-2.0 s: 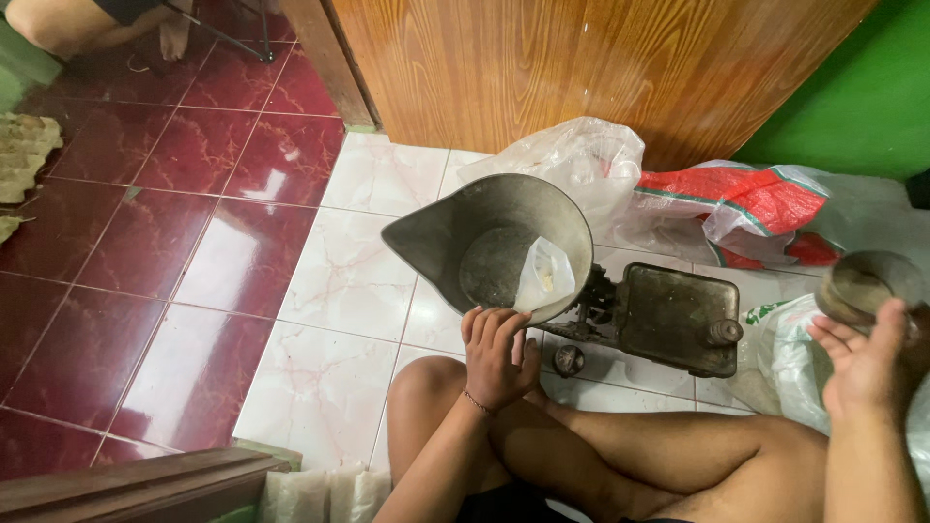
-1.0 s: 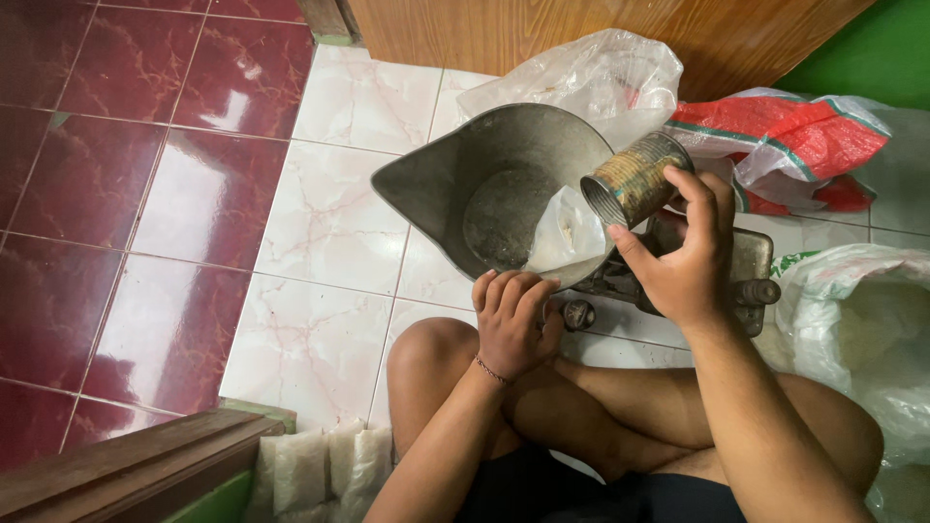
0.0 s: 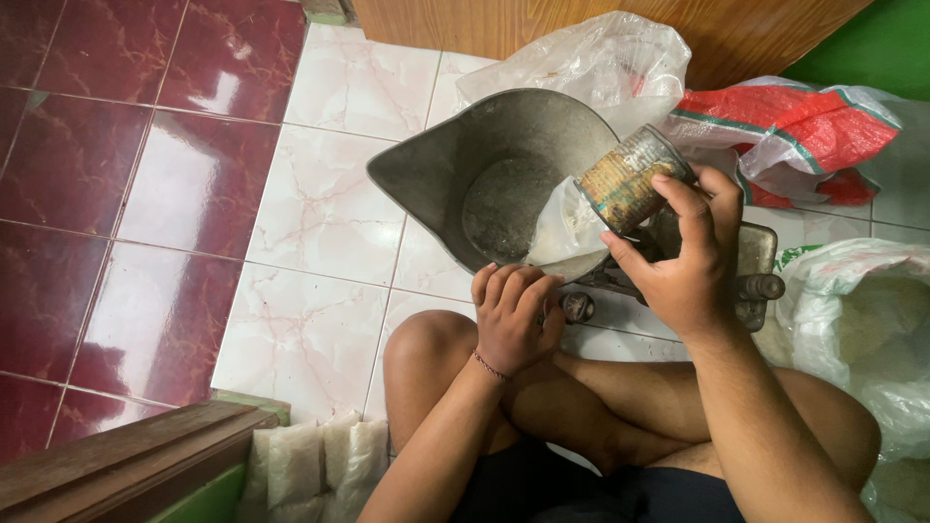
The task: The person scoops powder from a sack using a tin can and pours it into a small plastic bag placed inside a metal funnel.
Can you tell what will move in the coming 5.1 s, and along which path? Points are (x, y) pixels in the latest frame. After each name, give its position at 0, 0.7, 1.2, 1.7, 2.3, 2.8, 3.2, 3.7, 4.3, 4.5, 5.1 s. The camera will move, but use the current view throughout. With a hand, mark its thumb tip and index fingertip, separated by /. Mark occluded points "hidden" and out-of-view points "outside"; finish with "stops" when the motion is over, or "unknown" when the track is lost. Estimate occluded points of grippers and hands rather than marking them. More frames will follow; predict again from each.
rusty tin can: (634, 179) (710, 190) (897, 323) (882, 326) (891, 312) (885, 307) (872, 299) (860, 295) (856, 300) (854, 306) (857, 311)
left hand: (552, 301)/(560, 277) (549, 299)/(559, 281) (556, 290)/(562, 280) (550, 289)/(564, 283) stops
right hand: (607, 229)/(662, 177) (727, 226)/(757, 179) (913, 333)/(903, 333) (876, 327)/(911, 321) (885, 312)/(921, 305) (876, 305)/(914, 303) (863, 298)/(898, 294) (855, 296)/(881, 286) (833, 302)/(855, 282) (831, 311)/(859, 291) (864, 324)/(882, 310)

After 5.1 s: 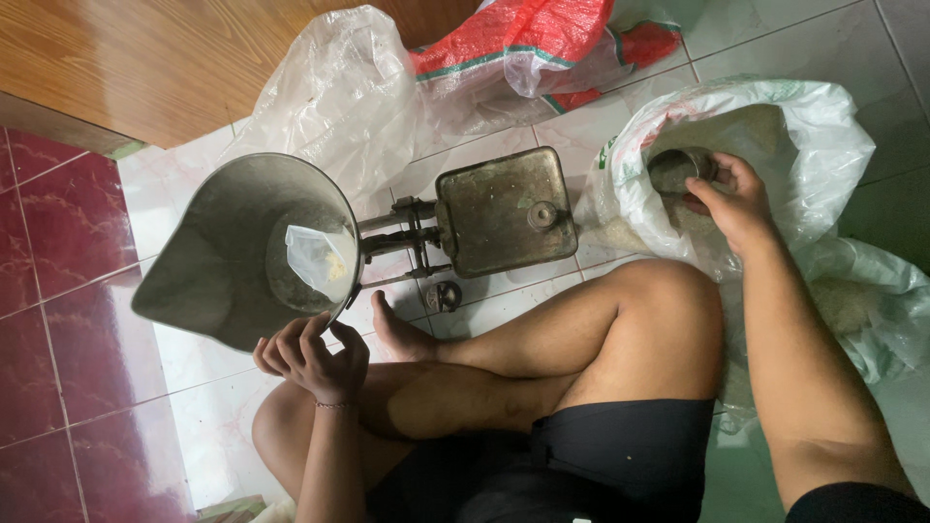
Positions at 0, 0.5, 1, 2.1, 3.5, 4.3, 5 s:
rusty tin can: (682, 171) (685, 171) (708, 167) (774, 135) (711, 98) (280, 209) (264, 231)
right hand: (690, 182)/(704, 158) (692, 190)/(714, 155) (701, 192)/(735, 156) (741, 175)/(783, 135) (721, 135)/(763, 88) (316, 258)/(289, 209) (302, 270)/(260, 237)

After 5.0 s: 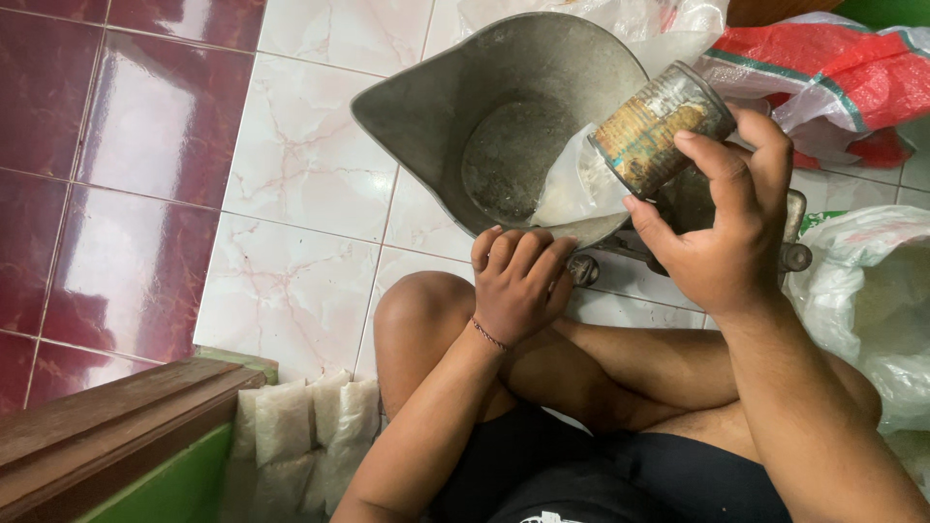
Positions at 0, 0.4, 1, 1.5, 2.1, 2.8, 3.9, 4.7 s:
rusty tin can: (661, 129) (663, 129) (888, 197) (913, 320) (873, 305) (899, 314) (737, 157) (642, 149)
right hand: (636, 190)/(687, 137) (636, 196)/(693, 142) (890, 239)/(929, 215) (899, 318)/(918, 321) (846, 310)/(886, 296) (921, 328)/(926, 328) (716, 202)/(794, 165) (608, 203)/(663, 171)

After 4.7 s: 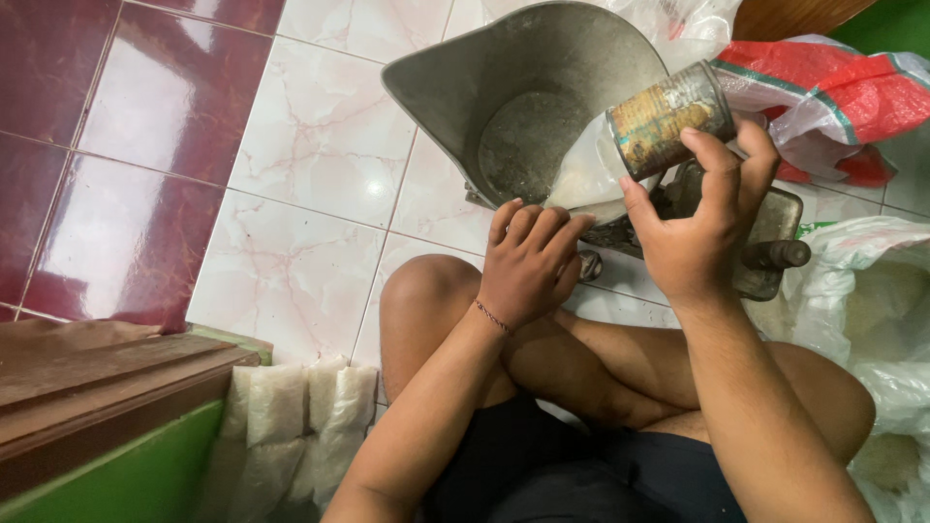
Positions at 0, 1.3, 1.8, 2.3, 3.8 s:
rusty tin can: (670, 119) (879, 325) (859, 317) (875, 309) (765, 154)
right hand: (631, 176)/(692, 138) (864, 327)/(895, 333) (830, 327)/(850, 313) (878, 317)/(895, 325) (767, 190)/(831, 157)

